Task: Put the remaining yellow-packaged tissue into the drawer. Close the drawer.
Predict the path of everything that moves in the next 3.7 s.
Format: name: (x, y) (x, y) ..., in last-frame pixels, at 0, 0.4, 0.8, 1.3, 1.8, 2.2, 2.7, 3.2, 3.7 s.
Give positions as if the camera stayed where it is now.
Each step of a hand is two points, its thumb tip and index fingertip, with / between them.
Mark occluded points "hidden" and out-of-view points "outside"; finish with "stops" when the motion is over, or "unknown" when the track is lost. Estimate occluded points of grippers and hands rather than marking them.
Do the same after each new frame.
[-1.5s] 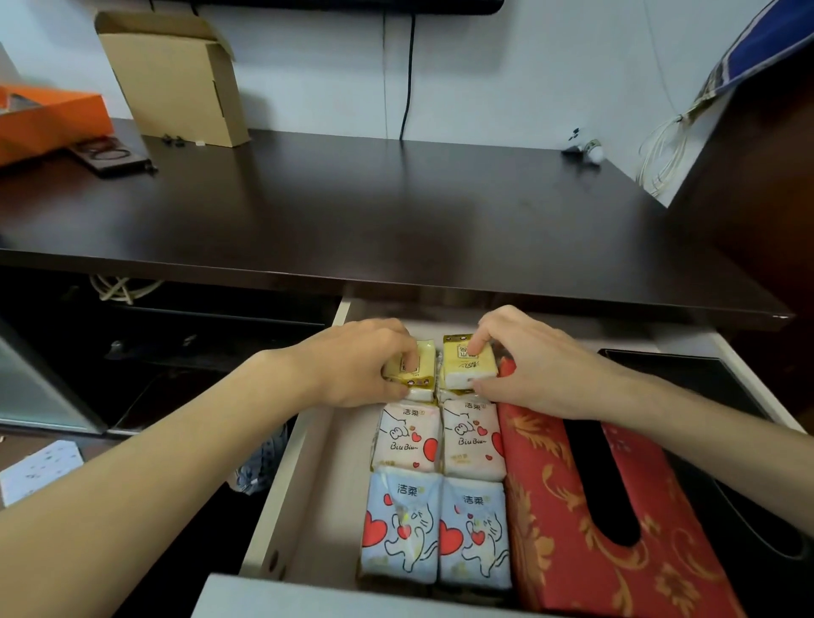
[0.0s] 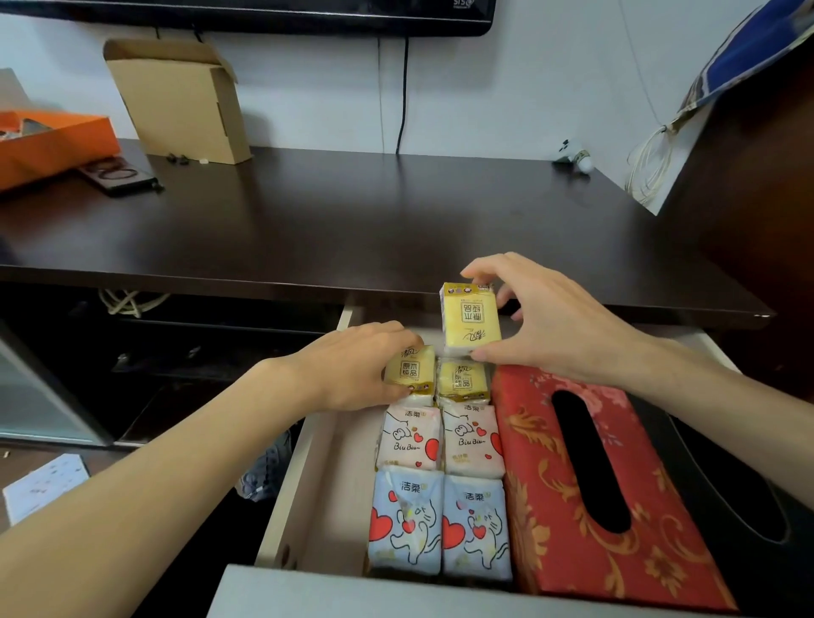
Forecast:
yellow tissue pack: (469, 319) (475, 317) (465, 324) (467, 355) (464, 361) (462, 363) (493, 390) (493, 390) hidden
drawer with silver-trimmed front: (528, 471) (528, 471) (528, 471) (528, 471) (528, 471) (528, 471) (528, 471) (562, 442) (544, 383)
left hand: (415, 388)/(425, 344) (462, 322)/(456, 325) (444, 298)/(472, 297) (451, 331)/(465, 329) (419, 392)/(424, 357) (422, 386)/(428, 353) (463, 601)/(446, 508) (447, 564)/(389, 401) (406, 470)/(286, 437)
right hand: (462, 358)/(458, 274) (458, 356)/(470, 285) (490, 362)/(471, 292) (478, 392)/(480, 349) (477, 391)/(476, 362) (474, 390)/(470, 372) unknown

